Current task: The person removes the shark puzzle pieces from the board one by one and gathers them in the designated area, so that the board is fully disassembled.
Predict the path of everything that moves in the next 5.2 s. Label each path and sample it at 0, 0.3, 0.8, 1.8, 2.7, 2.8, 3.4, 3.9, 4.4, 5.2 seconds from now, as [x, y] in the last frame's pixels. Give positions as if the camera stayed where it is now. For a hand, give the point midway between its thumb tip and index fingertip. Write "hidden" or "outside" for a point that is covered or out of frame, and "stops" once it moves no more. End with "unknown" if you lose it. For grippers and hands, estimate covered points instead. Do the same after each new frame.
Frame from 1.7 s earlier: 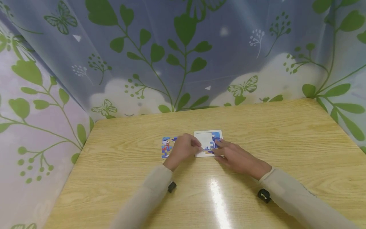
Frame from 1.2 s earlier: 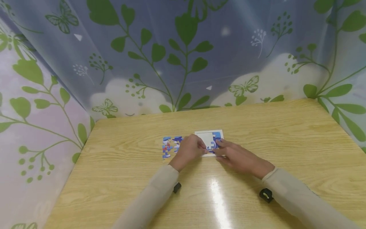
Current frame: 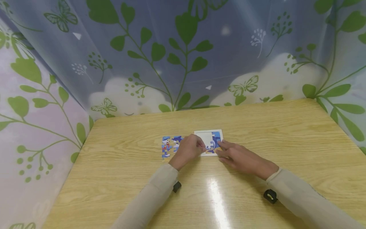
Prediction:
blue, white and orange puzzle piece: [210, 149] [210, 149] [210, 149] [190, 148] [179, 157] stops
left hand: [204, 148] [204, 148] [204, 147] [185, 147] [174, 154] [174, 155] [174, 155] [178, 151] [194, 141] [211, 137]

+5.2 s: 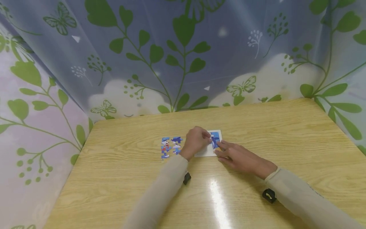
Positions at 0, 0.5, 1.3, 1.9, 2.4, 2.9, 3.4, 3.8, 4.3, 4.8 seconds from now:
light blue corner puzzle piece: [215, 135] [215, 135] [216, 135] [214, 134] [208, 134] [201, 135] [190, 136] [186, 138] [187, 140] [189, 140]
left hand: [210, 137] [211, 137] [212, 135] [210, 135] [204, 136] [197, 136] [188, 137] [184, 140] stops

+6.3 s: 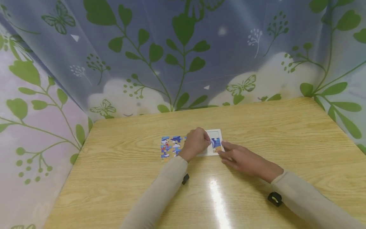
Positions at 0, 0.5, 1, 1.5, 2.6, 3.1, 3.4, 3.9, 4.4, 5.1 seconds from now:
dark blue and white puzzle piece: [216, 142] [215, 143] [215, 142] [216, 142] [195, 142] [186, 145] [184, 146] [186, 148] stops
left hand: [208, 141] [208, 141] [209, 140] [209, 141] [190, 141] [181, 144] [179, 146] [181, 147] [183, 147] [185, 145]

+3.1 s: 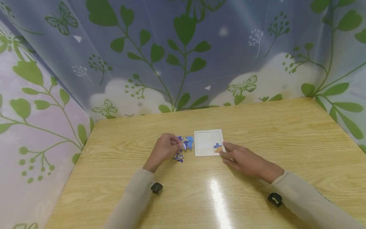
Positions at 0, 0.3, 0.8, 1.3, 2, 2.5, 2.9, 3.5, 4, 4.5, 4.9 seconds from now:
orange and blue corner puzzle piece: [218, 148] [218, 148] [218, 148] [218, 148] [218, 148] [218, 148] [218, 148] [218, 148] [217, 147] [205, 147] [194, 150]
left hand: [182, 144] [180, 145] [182, 147] [184, 147] [186, 145] [203, 144] [211, 145] [214, 145] [212, 144] [201, 143] [190, 146]

